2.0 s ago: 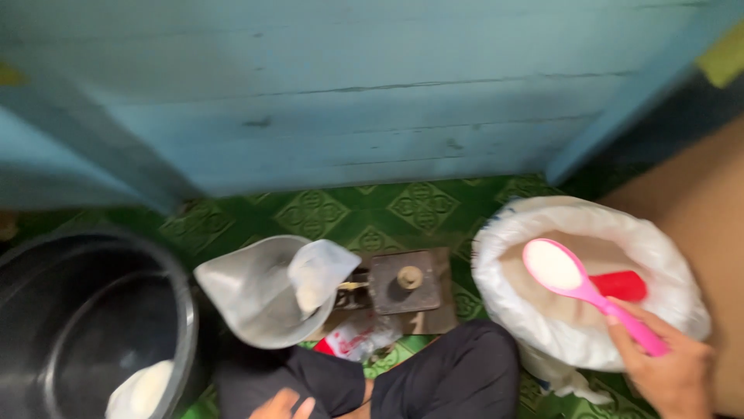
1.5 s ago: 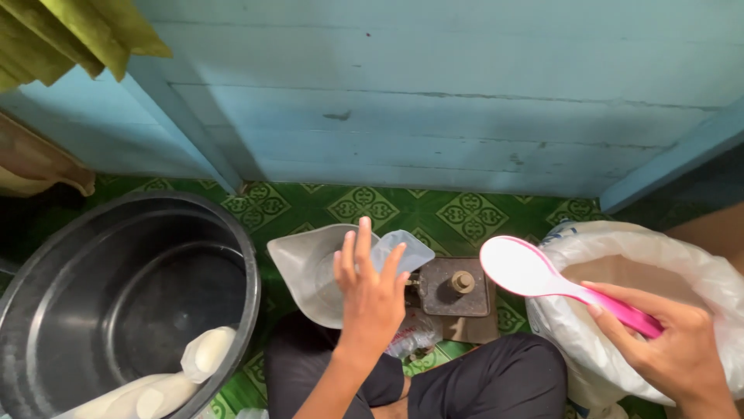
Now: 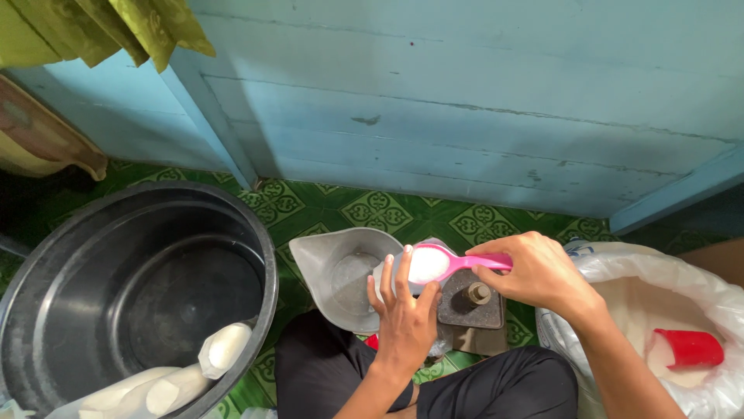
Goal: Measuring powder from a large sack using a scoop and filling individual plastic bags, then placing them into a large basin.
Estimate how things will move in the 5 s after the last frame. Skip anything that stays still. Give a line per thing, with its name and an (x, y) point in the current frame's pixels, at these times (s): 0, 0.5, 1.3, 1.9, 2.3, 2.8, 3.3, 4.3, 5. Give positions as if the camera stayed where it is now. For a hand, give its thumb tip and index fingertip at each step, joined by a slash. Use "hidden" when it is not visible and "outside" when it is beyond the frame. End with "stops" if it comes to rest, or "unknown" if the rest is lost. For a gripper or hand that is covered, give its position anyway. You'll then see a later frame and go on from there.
left hand: (437, 294)/(436, 294) (346, 379)/(333, 361) (336, 400)/(301, 385) stops

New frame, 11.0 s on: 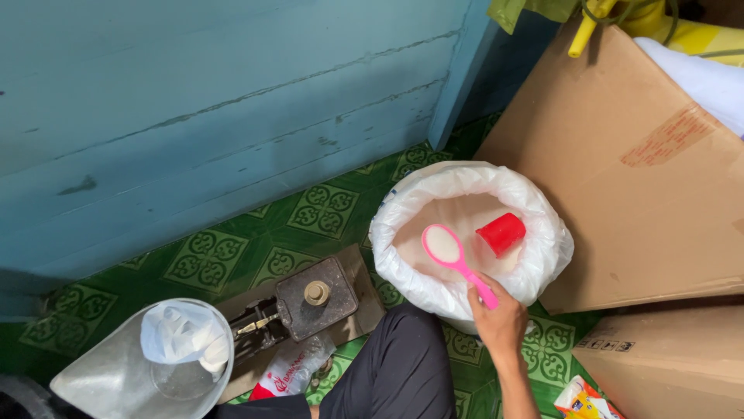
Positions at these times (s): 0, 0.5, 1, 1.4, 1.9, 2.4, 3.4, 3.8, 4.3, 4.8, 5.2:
pink plastic spoon: (459, 265) (442, 267) (321, 302) (233, 317) (185, 330) (175, 341) (183, 337) (185, 337) (191, 334) (190, 335) (186, 338)
right hand: (472, 289)/(476, 275) (471, 284)/(467, 265) (351, 308)/(344, 290) (259, 315)/(252, 300) (203, 327)/(204, 311) (187, 341)/(195, 327) (200, 340)/(199, 323) (202, 341)/(203, 324) (208, 339)/(206, 319) (207, 338)/(205, 320) (204, 338)/(196, 323)

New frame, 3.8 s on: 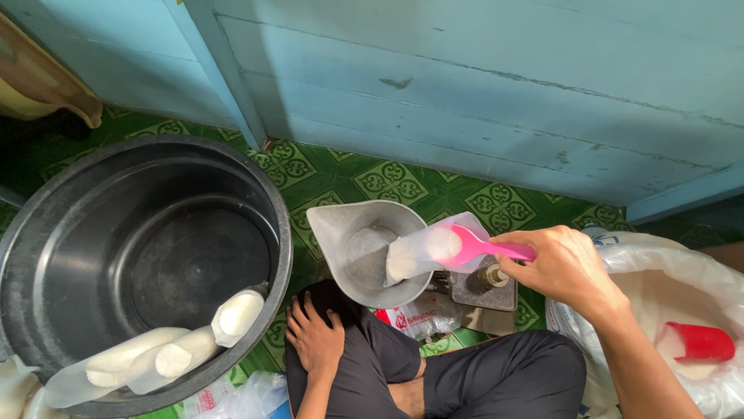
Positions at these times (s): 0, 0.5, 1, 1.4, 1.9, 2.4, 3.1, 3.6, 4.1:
right hand: (507, 259)/(495, 245) (509, 261)/(498, 244) (512, 260)/(500, 244) (507, 258)/(489, 241) (493, 251)/(485, 236) (492, 250)/(487, 239) (498, 252)/(489, 238) (487, 258)/(482, 239) (522, 262)/(511, 241)

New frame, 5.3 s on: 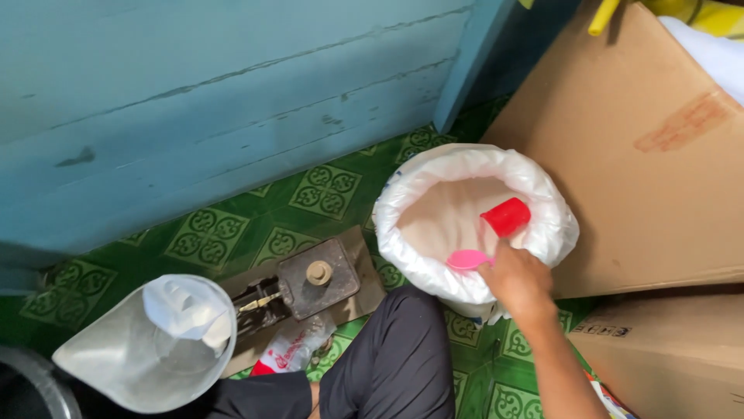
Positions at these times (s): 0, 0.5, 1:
right hand: (485, 263)/(499, 256) (445, 246)/(456, 235) (421, 258)/(415, 252)

